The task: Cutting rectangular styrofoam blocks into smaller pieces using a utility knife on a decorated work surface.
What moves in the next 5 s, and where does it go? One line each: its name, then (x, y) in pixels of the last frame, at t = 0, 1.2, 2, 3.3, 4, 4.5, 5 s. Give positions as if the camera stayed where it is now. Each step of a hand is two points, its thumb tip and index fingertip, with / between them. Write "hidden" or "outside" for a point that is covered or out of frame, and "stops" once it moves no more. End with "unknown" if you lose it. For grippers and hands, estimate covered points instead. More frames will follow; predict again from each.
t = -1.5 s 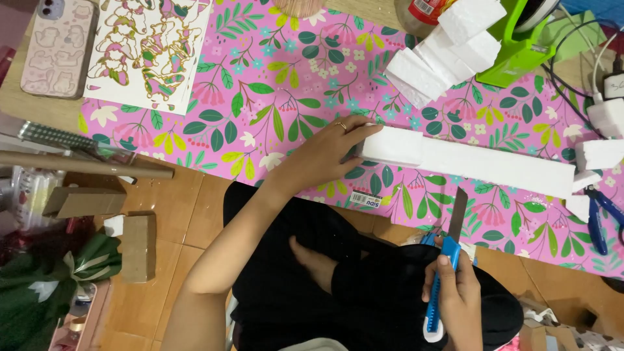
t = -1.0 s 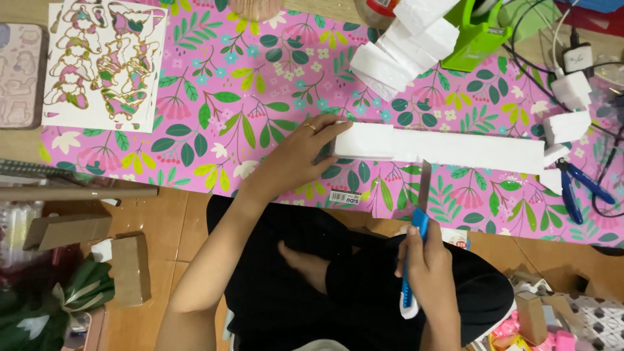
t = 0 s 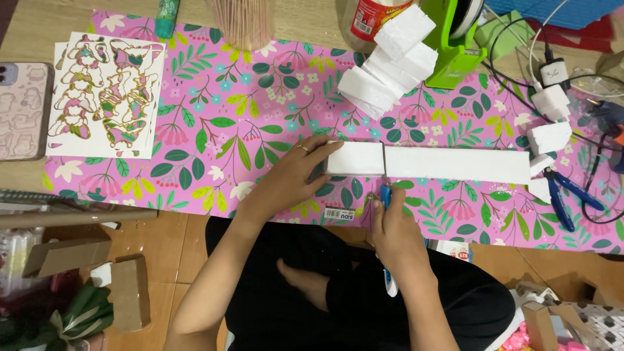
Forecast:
blue utility knife: (387, 209) (385, 208) (387, 206) (384, 208) (385, 225) (383, 230) (385, 211)
small rectangular styrofoam block: (355, 158) (354, 159) (357, 158) (317, 108) stops
left hand: (327, 179)/(341, 147) (325, 179)/(343, 146) (327, 178)/(343, 147) (370, 179)/(374, 150) (379, 168)/(372, 139) (376, 169)/(373, 140) (374, 170)/(371, 141)
right hand: (383, 201)/(389, 194) (374, 202)/(382, 216) (375, 199)/(381, 214) (374, 202)/(383, 214) (377, 220)/(385, 228) (375, 224)/(383, 232) (375, 202)/(386, 213)

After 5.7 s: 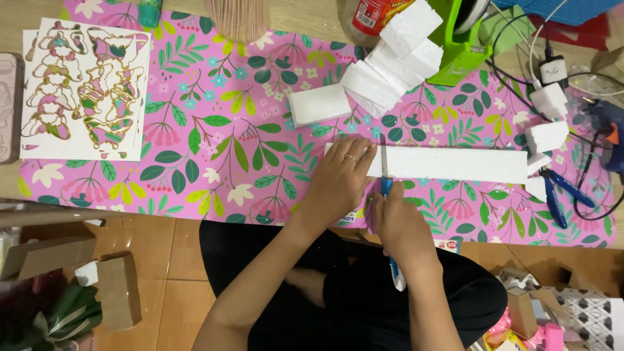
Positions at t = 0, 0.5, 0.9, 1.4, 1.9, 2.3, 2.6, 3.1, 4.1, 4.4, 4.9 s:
blue utility knife: (387, 201) (387, 229) (386, 236) (388, 243) (393, 259) (394, 257) (396, 254) (397, 253) (398, 242) (397, 234) (393, 223)
long white styrofoam strip: (427, 163) (427, 166) (429, 167) (430, 169) (432, 181) (431, 183) (429, 180) (429, 179) (427, 173) stops
left hand: (380, 171)/(375, 142) (380, 175)/(374, 145) (372, 181)/(374, 148) (373, 180)/(375, 148) (375, 190)/(370, 157) (375, 191)/(370, 163) (378, 188)/(370, 162) (381, 197)/(369, 164) (363, 172)/(367, 157) stops
right hand: (378, 197)/(386, 209) (380, 225)/(386, 236) (378, 234)/(390, 232) (378, 239)/(389, 247) (382, 253)/(400, 250) (384, 254)/(399, 255) (387, 249)/(400, 251) (387, 249)/(402, 251) (389, 238)/(407, 236) (389, 232)/(402, 229) (385, 221)/(396, 223)

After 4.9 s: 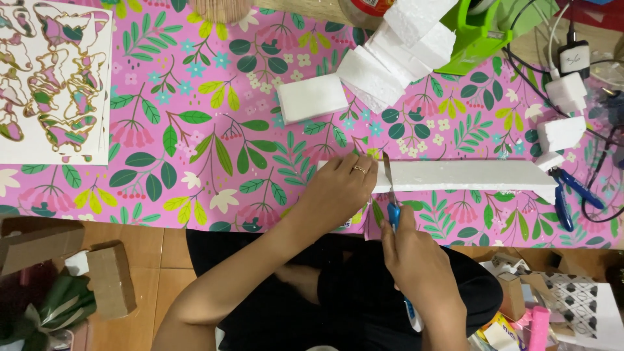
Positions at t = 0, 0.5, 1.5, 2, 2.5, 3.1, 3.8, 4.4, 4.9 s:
blue utility knife: (396, 228) (399, 257) (392, 232) (389, 217) (389, 238) (388, 227) (391, 224) (385, 233) (387, 247)
long white styrofoam strip: (437, 175) (443, 189) (438, 184) (443, 186) (443, 190) (441, 182) (450, 180) (451, 190) (450, 194)
left hand: (362, 173)/(368, 156) (363, 180)/(370, 162) (365, 181)/(372, 161) (366, 181)/(372, 164) (368, 183)/(374, 163) (365, 182)/(370, 164) (366, 174)/(367, 166) (367, 174)/(369, 171) (373, 182)/(370, 180)
right hand: (387, 227)/(399, 228) (388, 257)/(408, 252) (383, 231)/(396, 235) (376, 215)/(391, 216) (379, 240)/(395, 240) (378, 227)/(392, 228) (381, 222)/(394, 223) (377, 227)/(389, 235) (377, 244)/(391, 245)

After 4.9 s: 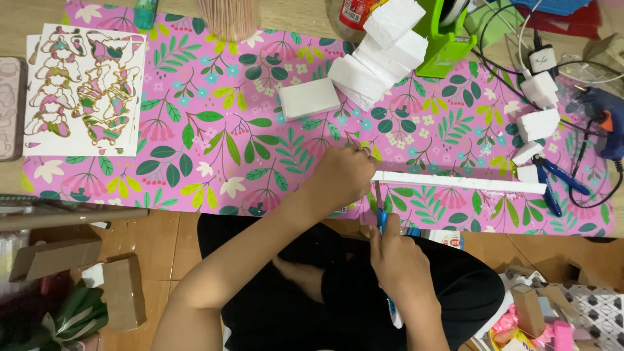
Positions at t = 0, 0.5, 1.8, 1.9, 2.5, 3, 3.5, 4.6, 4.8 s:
blue utility knife: (383, 233) (379, 223) (375, 218) (375, 214) (375, 226) stops
right hand: (373, 229)/(387, 232) (371, 223)/(388, 212) (368, 209)/(372, 225) (367, 206)/(371, 221) (369, 225)/(383, 222) (367, 225)/(382, 219) stops

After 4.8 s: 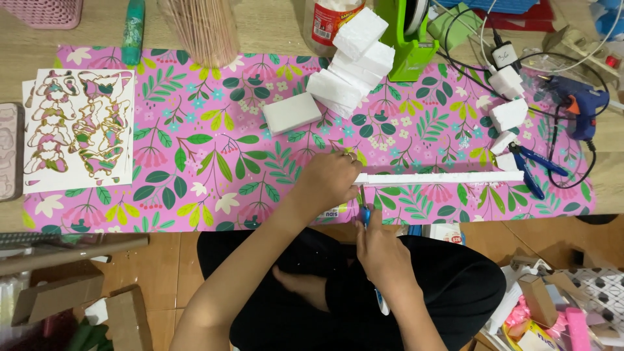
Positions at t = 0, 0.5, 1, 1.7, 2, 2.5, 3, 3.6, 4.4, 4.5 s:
blue utility knife: (368, 228) (369, 227) (368, 222) (368, 218) (366, 221) (365, 214) (367, 215) (456, 208) (528, 233) (525, 217)
long white styrofoam strip: (419, 178) (418, 177) (419, 174) (421, 185) (419, 188) (417, 173) (437, 190) (437, 190) (433, 194) (426, 186)
small rectangular styrofoam block: hidden hidden hidden hidden hidden hidden (346, 159) (329, 124) (372, 138) (367, 152)
left hand: (353, 182)/(352, 172) (356, 182)/(357, 171) (356, 184)/(353, 171) (354, 180)/(348, 169) (353, 180)/(349, 171) (355, 184)/(351, 170) (346, 168)/(345, 155) (348, 133)/(341, 126) (377, 142)/(369, 120) (374, 172)/(367, 120)
right hand: (358, 225)/(373, 214) (362, 227)/(377, 216) (359, 217)/(368, 223) (359, 214)/(365, 227) (358, 213)/(367, 221) (358, 208)/(366, 220) (360, 209)/(367, 218) (448, 210)/(441, 205) (504, 222)/(516, 218) (500, 207)/(511, 205)

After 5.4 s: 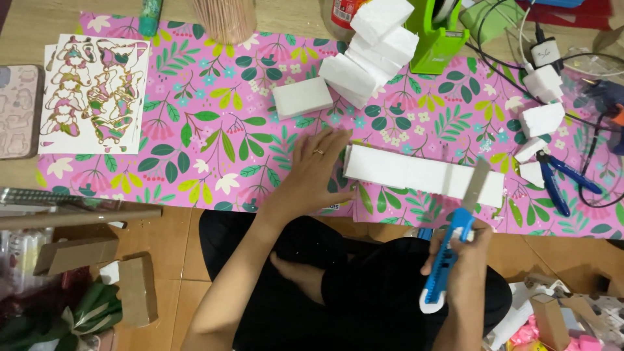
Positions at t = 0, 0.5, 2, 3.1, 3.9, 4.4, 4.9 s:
blue utility knife: (454, 236) (417, 232) (405, 214) stops
small rectangular styrofoam block: (377, 167) (375, 166) (371, 161) (371, 162) (295, 92) (304, 91) (304, 92)
left hand: (352, 198)/(348, 134) (351, 180)/(354, 140) (352, 181)/(350, 141) (357, 183)/(353, 142) (285, 118)/(269, 81) (291, 116)/(279, 80) (301, 102)/(279, 50)
right hand: (457, 243)/(463, 222) (422, 234)/(423, 215) (402, 222)/(409, 204) (393, 215)/(401, 216) (391, 219)/(406, 215) (393, 218)/(406, 217) (395, 220)/(410, 214)

